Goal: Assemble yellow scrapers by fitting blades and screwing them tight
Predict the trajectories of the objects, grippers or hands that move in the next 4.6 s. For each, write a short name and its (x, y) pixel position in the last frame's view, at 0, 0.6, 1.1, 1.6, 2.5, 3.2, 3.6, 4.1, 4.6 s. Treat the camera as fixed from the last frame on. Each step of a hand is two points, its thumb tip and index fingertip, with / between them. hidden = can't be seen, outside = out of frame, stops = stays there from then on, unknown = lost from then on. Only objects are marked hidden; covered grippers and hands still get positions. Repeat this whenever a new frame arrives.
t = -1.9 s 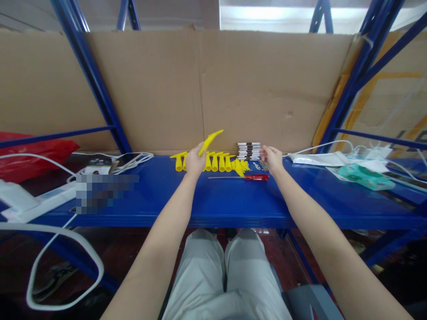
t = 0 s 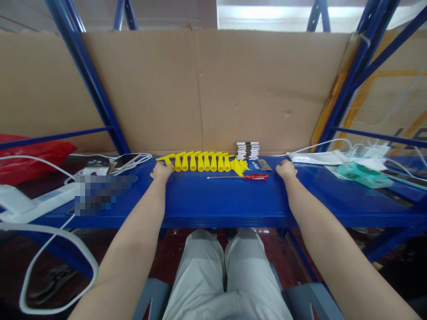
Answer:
yellow scraper handle: (165, 160) (164, 157) (163, 155) (156, 152) (170, 157) (201, 169) stops
red-handled screwdriver: (247, 177) (247, 177) (247, 177) (247, 177) (247, 177) (247, 177) (247, 177) (247, 177) (263, 176)
right hand: (278, 166)/(278, 163) (276, 166)/(277, 162) (275, 167)/(276, 162) (275, 167)/(275, 163) (275, 167)/(274, 163) (262, 159)/(260, 158) (245, 169)/(244, 170) (242, 176)/(241, 178) (261, 177)/(260, 177)

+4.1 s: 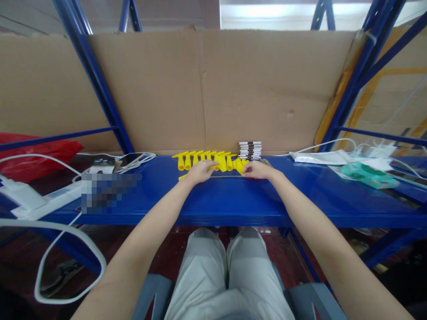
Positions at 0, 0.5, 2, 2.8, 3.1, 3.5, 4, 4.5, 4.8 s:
red-handled screwdriver: (250, 177) (266, 176) stops
right hand: (244, 175)/(243, 177) (263, 176)/(262, 177) unknown

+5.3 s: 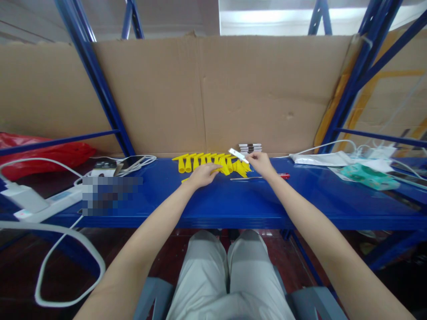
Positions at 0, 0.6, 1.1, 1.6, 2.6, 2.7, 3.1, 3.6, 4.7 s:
yellow scraper handle: (206, 173) (207, 173) (209, 175) (209, 174) (211, 175) (211, 175) (212, 175) (214, 176) (210, 174)
metal scraper blade: (238, 156) (229, 166) (229, 166) (230, 165) (231, 168) (231, 168) (235, 171) (238, 175) (234, 169)
left hand: (217, 171)/(222, 168) (219, 172)/(223, 168) (221, 172)/(227, 168) (221, 173)/(226, 168) (223, 174)/(230, 166) (223, 174)/(230, 166) (222, 176)/(236, 168) (222, 178)/(238, 172) (221, 173)/(232, 168)
right hand: (247, 157)/(245, 161) (232, 170)/(233, 175) (229, 171)/(232, 175) (230, 171)/(233, 176) (231, 172)/(234, 176) (229, 172)/(233, 176) (234, 163)/(236, 167) (233, 164)/(239, 168) (245, 157)/(244, 161)

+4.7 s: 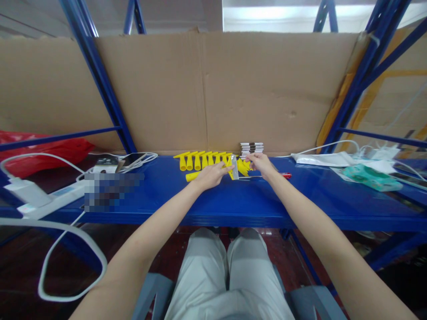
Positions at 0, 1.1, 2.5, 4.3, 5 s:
small yellow clamp plate: hidden (243, 166) (245, 164) (234, 173) (232, 173)
left hand: (222, 172)/(234, 167) (225, 173)/(233, 167) (224, 173)/(232, 167) (227, 176)/(231, 176) (227, 175)/(230, 174)
right hand: (246, 156)/(246, 160) (241, 172)/(243, 170) (247, 161)/(246, 161) (234, 167)/(234, 169) (231, 171)/(228, 170)

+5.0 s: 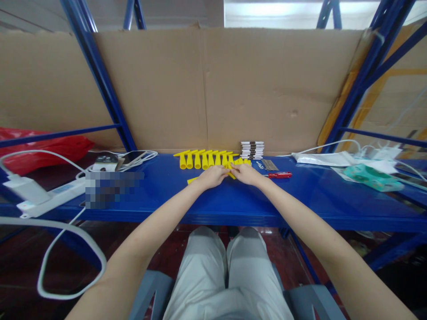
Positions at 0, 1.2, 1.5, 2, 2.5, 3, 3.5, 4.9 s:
left hand: (227, 174)/(230, 173) (226, 175)/(229, 171) (227, 174)/(233, 169) (228, 174)/(233, 170) (226, 173)/(232, 168) (226, 172)/(233, 165) (226, 174)/(235, 165) (227, 175)/(236, 167)
right hand: (231, 170)/(228, 169) (234, 169)/(230, 164) (234, 168)/(231, 163) (234, 169)/(233, 166) (235, 167)/(233, 166) (230, 169)/(236, 171) (229, 172)/(235, 172) (257, 169)/(254, 171)

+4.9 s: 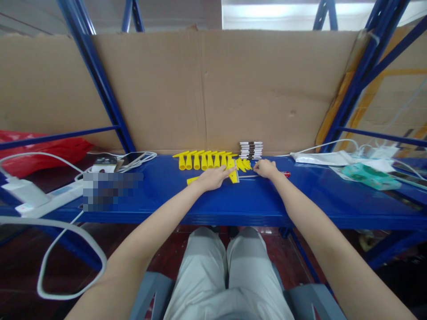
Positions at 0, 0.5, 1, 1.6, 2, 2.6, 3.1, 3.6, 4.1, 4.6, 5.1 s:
yellow scraper handle: (213, 177) (216, 179) (216, 178) (216, 178) (216, 178) (215, 176) (213, 176) (212, 175) (209, 165) (209, 166) (211, 174)
small yellow clamp plate: (234, 174) (236, 177) (237, 178) (237, 178) (237, 177) (235, 172) (233, 173) (231, 172) (224, 158) (225, 161) (231, 174)
left hand: (226, 176)/(236, 167) (228, 178)/(238, 172) (229, 179)/(238, 173) (229, 179)/(237, 173) (225, 177)/(236, 170) (225, 174)/(235, 165) (227, 174)/(232, 163) (223, 174)/(229, 163) (220, 164)/(223, 163) (217, 168)/(218, 168) (222, 174)/(231, 165)
right hand: (256, 169)/(253, 171) (253, 167)/(251, 169) (236, 167)/(237, 169) (236, 168)/(235, 169) (235, 165)/(235, 166) (238, 160)/(240, 158) (231, 171)/(230, 169) (230, 172)/(230, 169) (233, 160)/(234, 162) (231, 162)/(232, 165) (228, 169)/(234, 171)

